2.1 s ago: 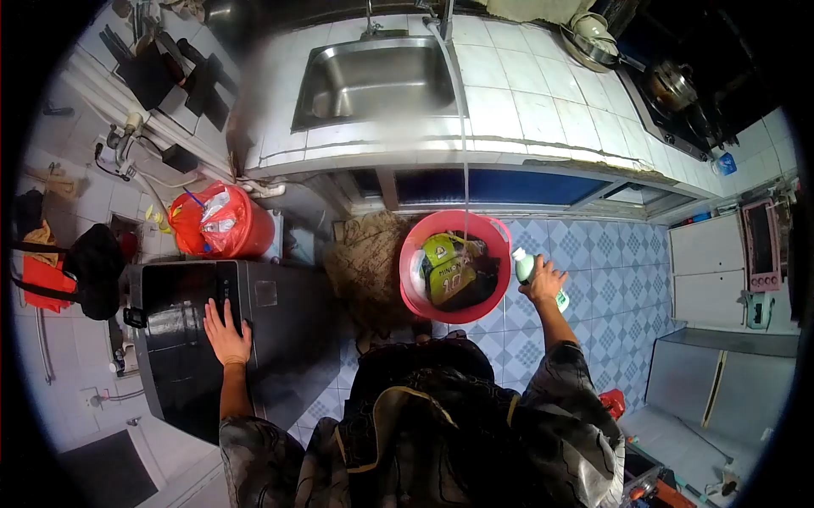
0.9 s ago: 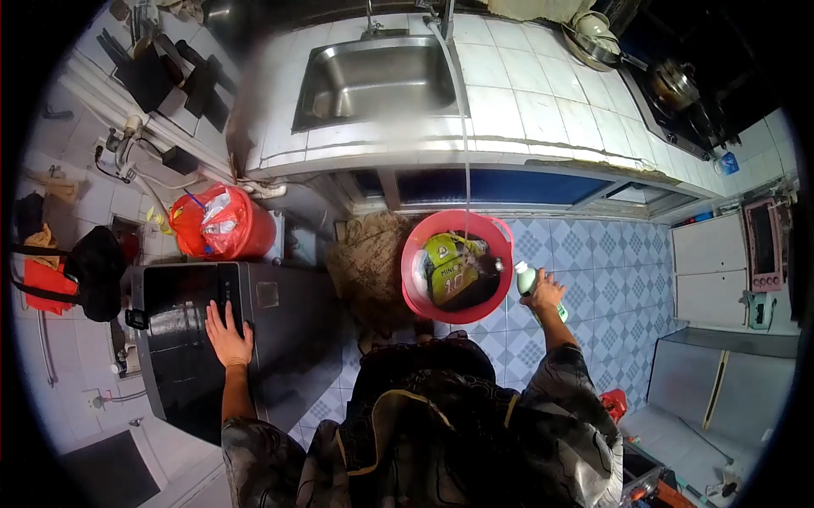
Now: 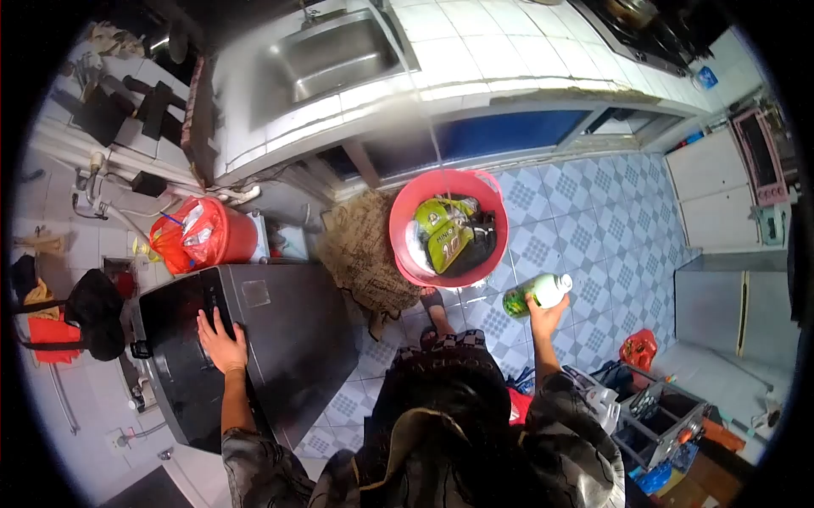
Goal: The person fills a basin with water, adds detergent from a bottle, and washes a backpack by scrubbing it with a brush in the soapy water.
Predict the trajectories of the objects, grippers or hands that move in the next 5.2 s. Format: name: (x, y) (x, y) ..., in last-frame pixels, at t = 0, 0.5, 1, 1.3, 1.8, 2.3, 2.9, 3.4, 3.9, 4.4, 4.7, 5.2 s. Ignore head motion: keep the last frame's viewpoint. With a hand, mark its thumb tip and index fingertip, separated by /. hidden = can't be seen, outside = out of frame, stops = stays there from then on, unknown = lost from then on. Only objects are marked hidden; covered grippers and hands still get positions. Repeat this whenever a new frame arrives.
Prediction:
pale green detergent bottle: (537, 295) (541, 340) (551, 313) (546, 324) (545, 333) stops
left hand: (232, 326)/(213, 308) (312, 346)/(304, 324) (429, 372)/(424, 363) (427, 378)/(421, 371) (444, 374)/(436, 369) (409, 305)/(408, 303) unknown
right hand: (527, 295)/(561, 287) (533, 339)/(556, 341) (545, 314)/(561, 321) (538, 327)/(553, 336) (538, 341)/(541, 337) (560, 216)/(560, 224) outside unknown

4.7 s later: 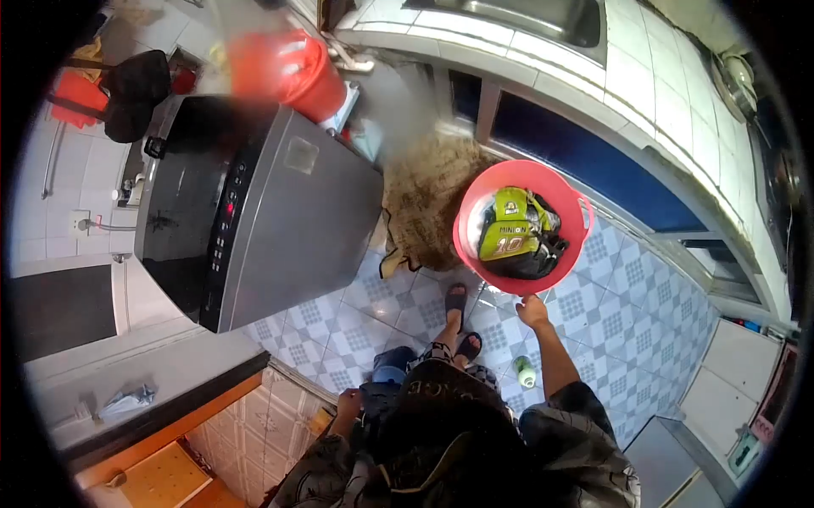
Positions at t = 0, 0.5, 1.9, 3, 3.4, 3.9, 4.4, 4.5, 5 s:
pink plastic basin: (521, 227) (521, 227) (511, 256) (494, 326) (484, 336) (474, 344) (478, 336) stops
left hand: (359, 390)/(361, 392) (423, 308)/(425, 297) (463, 305)/(463, 304) (436, 370)/(437, 370) (423, 373)/(423, 372) (418, 372)/(418, 367) (425, 344)/(426, 336) (422, 343)/(422, 334) (422, 352)/(423, 344)
right hand: (517, 305)/(520, 294) (480, 295)/(491, 272) (482, 321)/(482, 319) (446, 375)/(447, 375) (432, 382)/(433, 382) (428, 384)/(432, 381) (451, 319)/(452, 308) (448, 305)/(448, 295) (451, 297)/(452, 292)

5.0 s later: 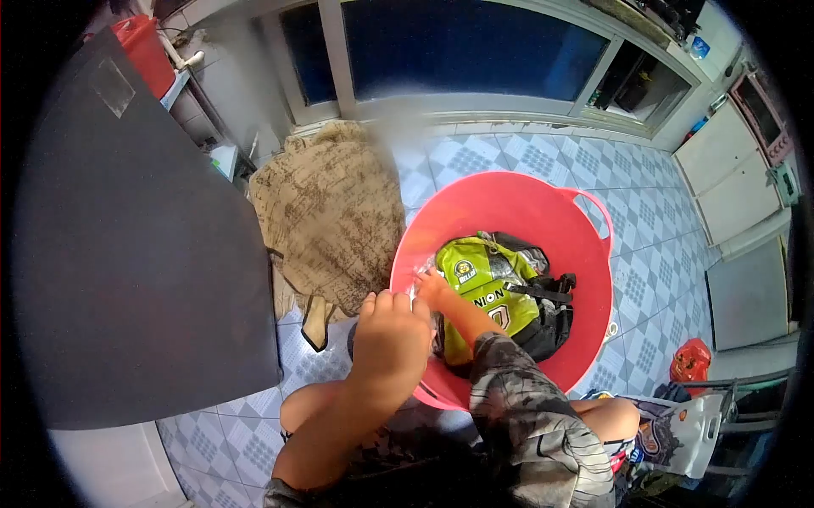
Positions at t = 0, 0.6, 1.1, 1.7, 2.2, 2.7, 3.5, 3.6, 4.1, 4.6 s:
green and black backpack: (500, 298) (500, 298) (488, 303) (530, 280) (458, 315) (465, 311) (472, 308) (473, 308) (478, 308) (473, 314)
light blue scrub brush: hidden (509, 321) (554, 252) (587, 232) (510, 265) (480, 266) (480, 268) (483, 264) (447, 304) (470, 266)
left hand: (429, 330)/(418, 309) (491, 342)/(475, 329) (518, 348)/(532, 320) (560, 277)/(567, 277) (438, 326)/(443, 319) (453, 313)/(454, 306) (430, 293)/(413, 283) (430, 298)/(414, 288) (433, 295)/(413, 284) (431, 305)/(408, 292)
right hand: (424, 297)/(421, 293) (524, 321)/(516, 306) (555, 255)/(565, 243) (598, 225)/(590, 215) (508, 253)/(509, 244) (471, 275)/(485, 251) (473, 282)/(478, 265) (473, 281)/(481, 264) (458, 295)/(460, 283) (464, 279)/(471, 264)

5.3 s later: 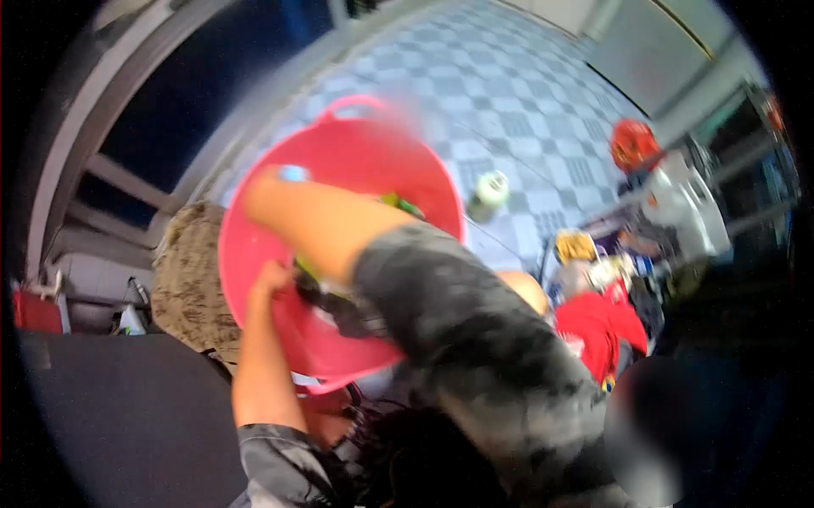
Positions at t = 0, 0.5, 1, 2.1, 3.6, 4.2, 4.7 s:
green and black backpack: (350, 295) (357, 271) (373, 262) (383, 268) (381, 267) (380, 265) (368, 264)
light blue scrub brush: (291, 174) (262, 213) (311, 254) (329, 253) (311, 264) (314, 286) (337, 223)
left hand: (300, 268)/(292, 272) (305, 269)/(299, 270) (307, 264)/(309, 280) (311, 276)/(309, 287) (304, 282)/(316, 284) (300, 283)/(310, 283) (295, 270)/(304, 274)
right hand: (296, 224)/(293, 211) (276, 218)/(273, 207) (314, 258)/(313, 242) (329, 258)/(327, 240) (311, 277)/(307, 256) (314, 280)/(315, 267) (327, 232)/(338, 222)

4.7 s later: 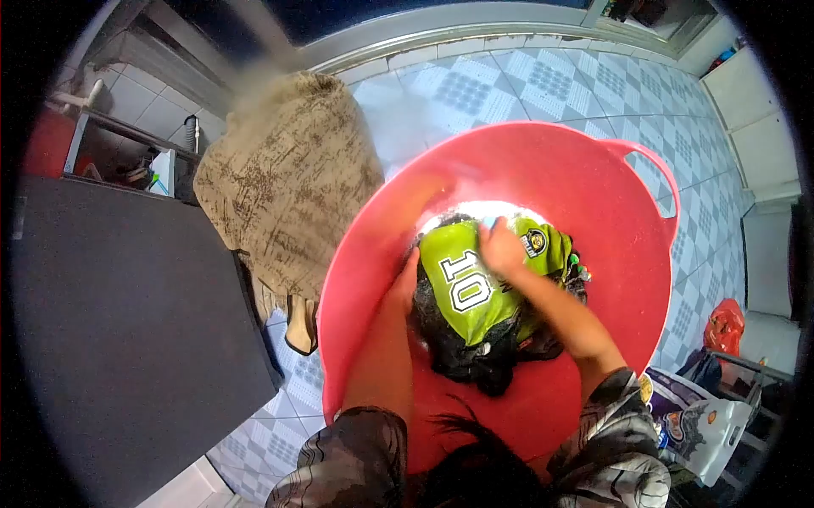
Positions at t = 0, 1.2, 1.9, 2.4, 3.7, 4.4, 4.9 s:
light blue scrub brush: (491, 227) (419, 257) (430, 238) (423, 262) (478, 225) (435, 244) (432, 272)
left hand: (411, 246)/(410, 247) (420, 267)/(429, 262) (409, 246)/(431, 249) (406, 248)/(420, 247) (412, 255)/(425, 261) (409, 257)/(408, 260) (404, 256)/(407, 259)
right hand: (475, 230)/(490, 224) (419, 261)/(426, 239) (425, 250)/(437, 231) (420, 260)/(434, 244) (474, 242)/(469, 216) (434, 279)/(431, 246) (430, 288)/(426, 259)

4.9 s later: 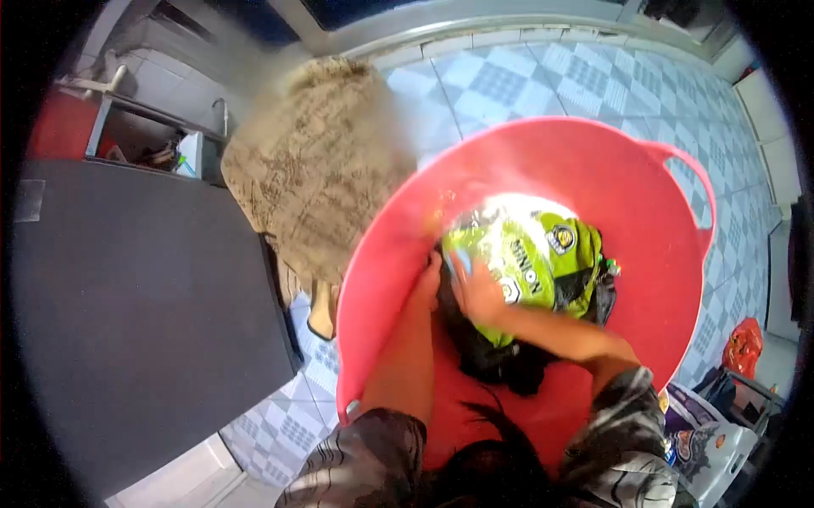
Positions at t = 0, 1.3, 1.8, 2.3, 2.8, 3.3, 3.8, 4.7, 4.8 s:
green and black backpack: (523, 292) (522, 292) (522, 293) (513, 291) (512, 314) (496, 320) (442, 243) stops
light blue scrub brush: (460, 264) (505, 214) (452, 270) (526, 213) (593, 217) (578, 278) (572, 174) (531, 159) (538, 157)
left hand: (433, 246)/(436, 250) (444, 249)/(457, 253) (430, 249)/(443, 249) (457, 237)/(466, 242) (518, 246)/(508, 215) (525, 291)/(541, 232) (374, 115)/(366, 113) (389, 148)/(387, 150) (390, 154)/(388, 153)
right hand: (457, 281)/(455, 251) (493, 233)/(497, 206) (456, 272)/(453, 248) (526, 222)/(528, 199) (601, 243)/(609, 196) (592, 250)/(570, 245) (551, 187)/(574, 165) (516, 158)/(548, 143) (513, 164)/(552, 143)

